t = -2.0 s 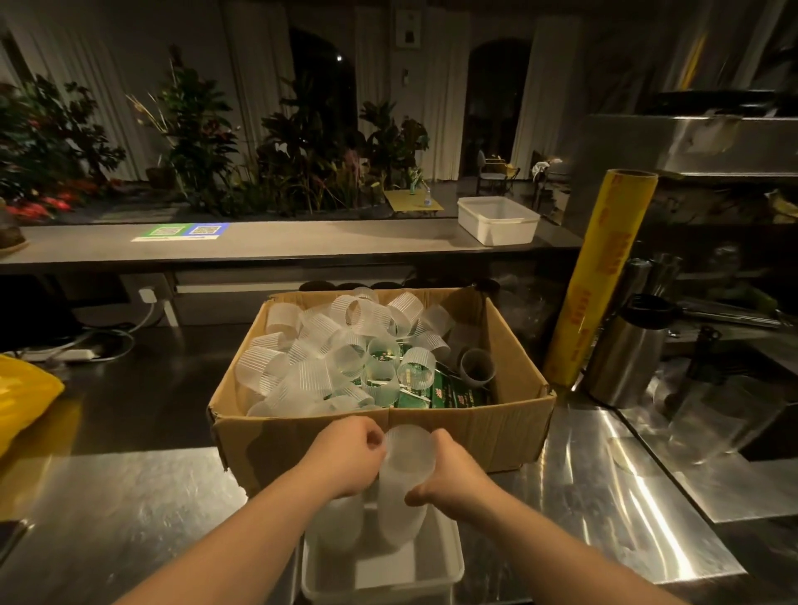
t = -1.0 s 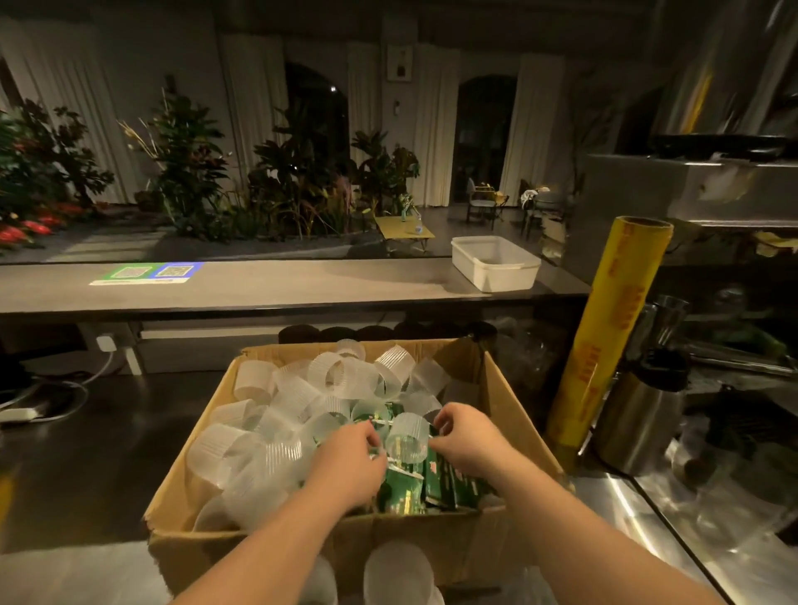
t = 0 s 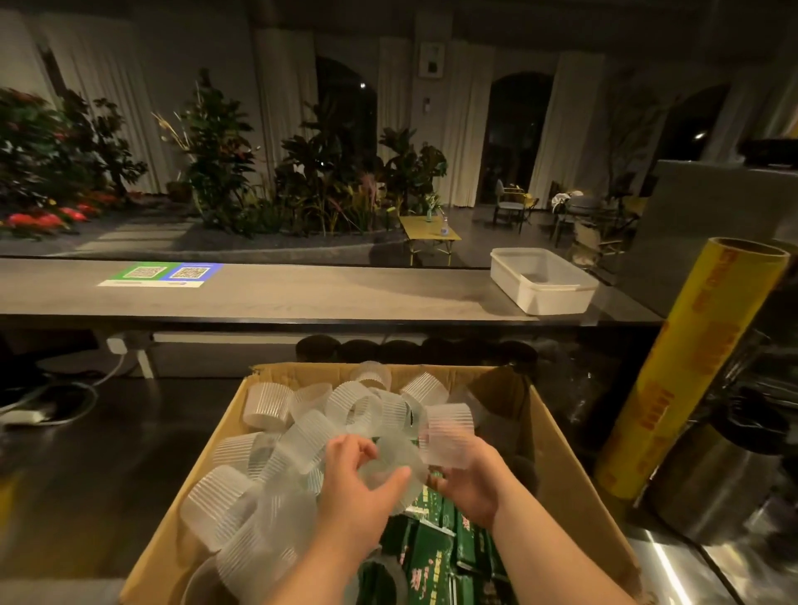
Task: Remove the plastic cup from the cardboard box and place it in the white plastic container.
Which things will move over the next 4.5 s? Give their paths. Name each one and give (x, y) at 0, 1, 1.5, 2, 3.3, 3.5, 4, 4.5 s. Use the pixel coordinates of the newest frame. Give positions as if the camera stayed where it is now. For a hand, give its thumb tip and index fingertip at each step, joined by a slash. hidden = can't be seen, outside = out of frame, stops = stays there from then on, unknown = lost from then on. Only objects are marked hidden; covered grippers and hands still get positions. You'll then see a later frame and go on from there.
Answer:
stack of ribbed translucent plastic cups: (391, 469) (367, 466) (369, 463) (344, 474) (323, 469) (323, 469) (355, 487) (366, 496)
ribbed clear plastic cup: hidden hidden hidden hidden hidden (366, 551) (426, 491) (454, 498)
left hand: (409, 465)/(381, 461) (386, 455)/(355, 432) (364, 449)/(352, 442) (332, 458)/(325, 449) (317, 465)/(290, 452) (313, 462)/(286, 453) (370, 483)/(337, 448) (365, 484)/(342, 468)
right hand: (437, 427)/(422, 425) (387, 447)/(378, 451) (349, 557)/(356, 547) (371, 474)/(367, 476) (352, 576)/(333, 528) (373, 532)/(364, 520) (440, 483)/(427, 474) (454, 474)/(439, 458)

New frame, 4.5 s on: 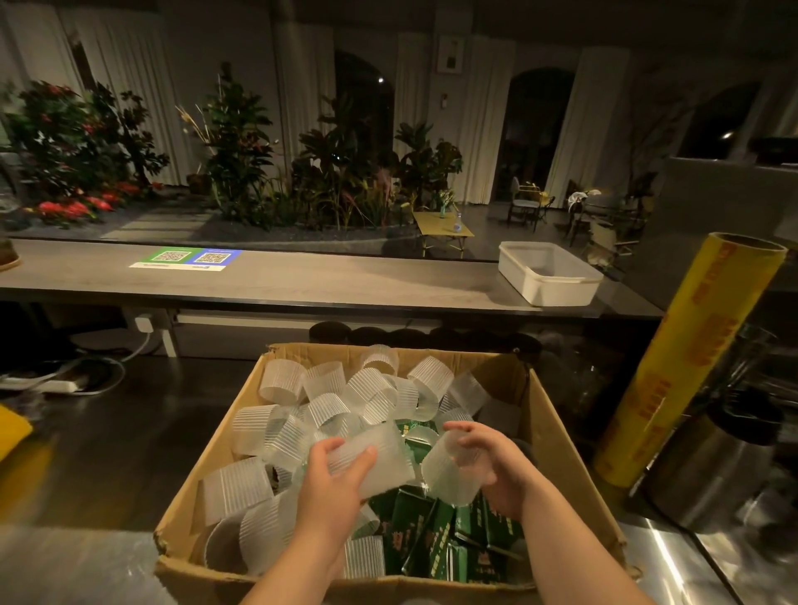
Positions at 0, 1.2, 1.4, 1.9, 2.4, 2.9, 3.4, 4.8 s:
stack of ribbed translucent plastic cups: (373, 460) (373, 459) (344, 435) (338, 435) (377, 457) (346, 443) (364, 456) (375, 460)
ribbed clear plastic cup: hidden hidden (360, 514) (371, 494) (417, 449) hidden hidden hidden
ribbed clear plastic cup: (363, 558) (363, 558) (363, 558) (363, 558) (363, 558) (362, 563) (416, 426) hidden
left hand: (372, 449)/(351, 435) (377, 443)/(347, 434) (340, 426)/(310, 419) (335, 427)/(304, 420) (373, 444)/(352, 426) (336, 431)/(310, 424) (360, 440)/(332, 432) (361, 448)/(348, 430)
right hand: (455, 446)/(441, 431) (412, 412)/(388, 413) (386, 461)/(384, 450) (370, 488)/(377, 461) (412, 455)/(394, 462) (377, 558)/(366, 549) (414, 425)/(420, 395) (434, 418)/(424, 429)

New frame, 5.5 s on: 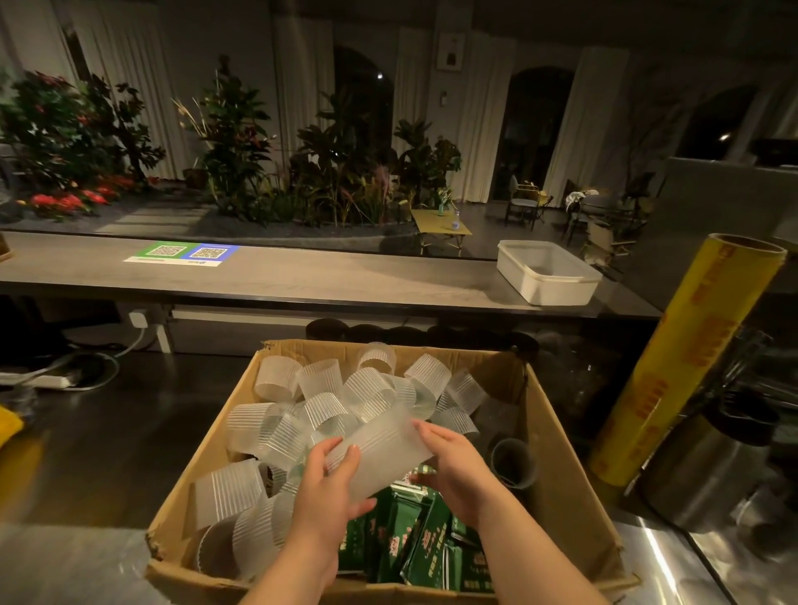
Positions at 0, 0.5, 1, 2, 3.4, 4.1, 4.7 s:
stack of ribbed translucent plastic cups: (379, 453) (377, 455) (372, 449) (329, 431) (363, 450) (342, 426) (342, 430)
ribbed clear plastic cup: (511, 464) (511, 456) (422, 412) hidden hidden hidden hidden
ribbed clear plastic cup: hidden hidden hidden hidden (349, 552) (349, 552) (391, 456)
left hand: (358, 445)/(350, 435) (361, 445)/(349, 433) (355, 440)/(341, 430) (289, 432)/(284, 425) (323, 441)/(321, 425) (290, 436)/(300, 429) (287, 438)/(297, 433)
right hand: (413, 426)/(396, 426) (483, 492)/(486, 489) (435, 408)/(427, 413) (378, 429)/(394, 435) (426, 437)/(423, 433) (380, 477)/(378, 476) (390, 450)/(397, 445)

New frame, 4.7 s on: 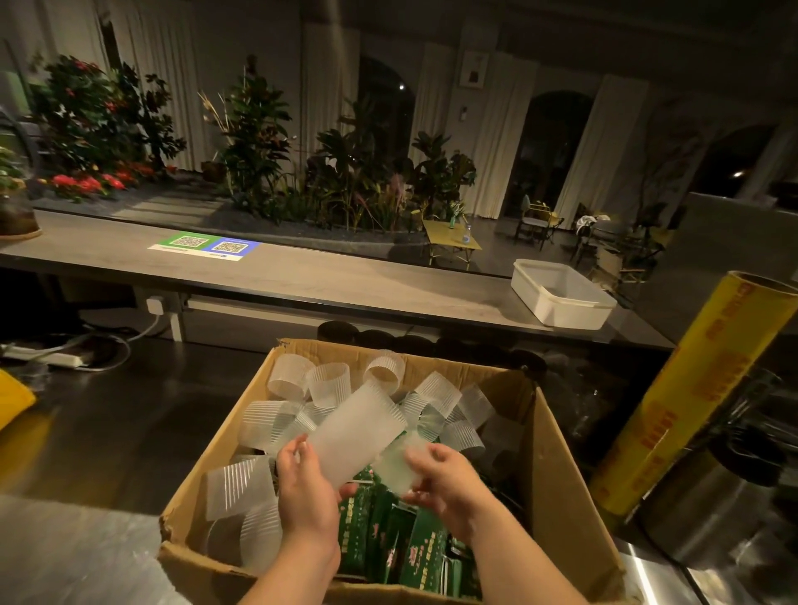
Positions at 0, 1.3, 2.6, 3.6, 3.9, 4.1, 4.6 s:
stack of ribbed translucent plastic cups: (354, 433) (357, 415) (318, 438) (292, 417) (294, 417) (295, 418) (323, 439)
ribbed clear plastic cup: hidden hidden hidden (303, 509) (344, 484) (338, 476) (398, 425)
left hand: (302, 436)/(309, 432) (304, 420)/(314, 414) (285, 430)/(279, 414) (254, 422)/(247, 408) (253, 423)/(247, 410) (252, 421)/(249, 408) (283, 432)/(284, 415)
right hand: (399, 456)/(405, 452) (381, 470)/(375, 475) (378, 394)/(384, 375) (320, 503)/(321, 496) (358, 452)/(348, 465) (346, 461)/(357, 464) (378, 429)/(364, 429)

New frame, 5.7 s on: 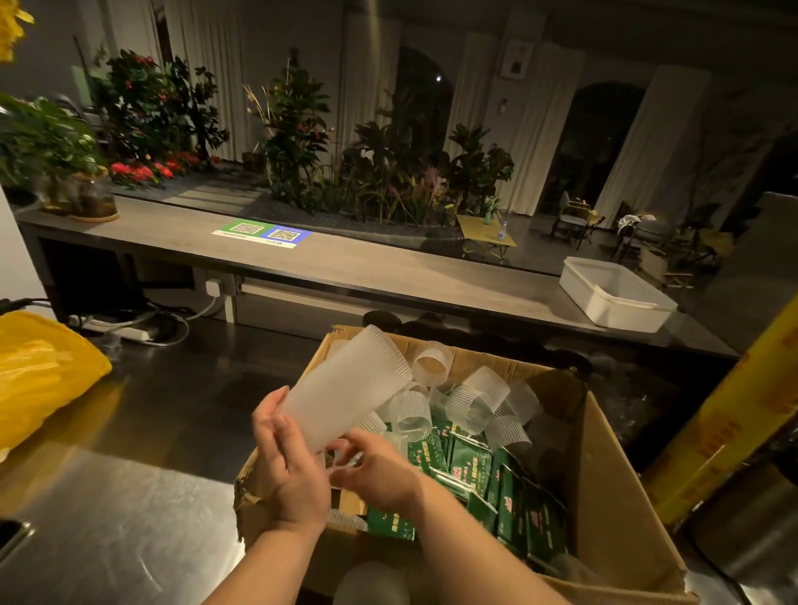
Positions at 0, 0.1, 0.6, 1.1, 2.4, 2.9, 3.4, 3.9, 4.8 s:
stack of ribbed translucent plastic cups: (345, 389) (343, 390) (340, 388) (338, 389) (378, 409) (350, 393) (367, 410) (378, 421) (365, 412)
ribbed clear plastic cup: hidden hidden (368, 432) (419, 418) hidden hidden hidden hidden hidden
ribbed clear plastic cup: hidden hidden hidden (351, 482) (351, 482) (356, 483) (451, 410) hidden hidden
ribbed clear plastic cup: hidden hidden hidden (397, 523) (397, 523) (397, 523) (397, 523) (397, 523) (448, 443)
left hand: (286, 411)/(280, 386) (286, 411)/(279, 387) (280, 405)/(278, 386) (283, 401)/(280, 388) (314, 402)/(321, 390) (298, 394)/(296, 391) (320, 399)/(320, 397) (327, 401)/(329, 398) (309, 398)/(312, 396)
right hand: (330, 471)/(323, 446) (306, 495)/(301, 454) (371, 456)/(381, 445) (422, 436)/(428, 427) (426, 381)/(418, 352) (369, 467)/(378, 473) (465, 399)/(442, 394) (437, 379)/(417, 377) (448, 436)/(438, 431)

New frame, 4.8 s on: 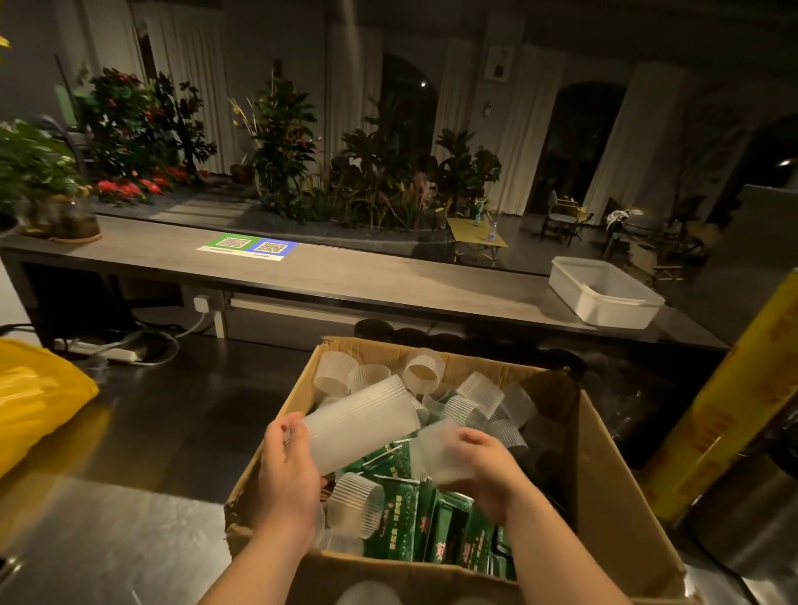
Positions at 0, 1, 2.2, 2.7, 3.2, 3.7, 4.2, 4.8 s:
stack of ribbed translucent plastic cups: (357, 425) (371, 437) (369, 428) (349, 413) (346, 416) (364, 416) (346, 401) (336, 398)
ribbed clear plastic cup: (355, 505) (355, 505) (355, 505) (355, 505) (407, 430) (421, 376) hidden hidden
left hand: (299, 414)/(302, 411) (318, 418)/(320, 417) (307, 417)/(308, 419) (285, 414)/(286, 416) (286, 418)/(289, 419) (292, 415)/(302, 418) (273, 415)/(284, 412) (259, 418)/(270, 411)
right hand: (443, 445)/(432, 440) (446, 412)/(431, 413) (428, 414)/(412, 409) (356, 486)/(363, 452) (408, 437)/(416, 437) (429, 386)/(434, 400) (423, 394)/(415, 394) (336, 505)/(330, 495)

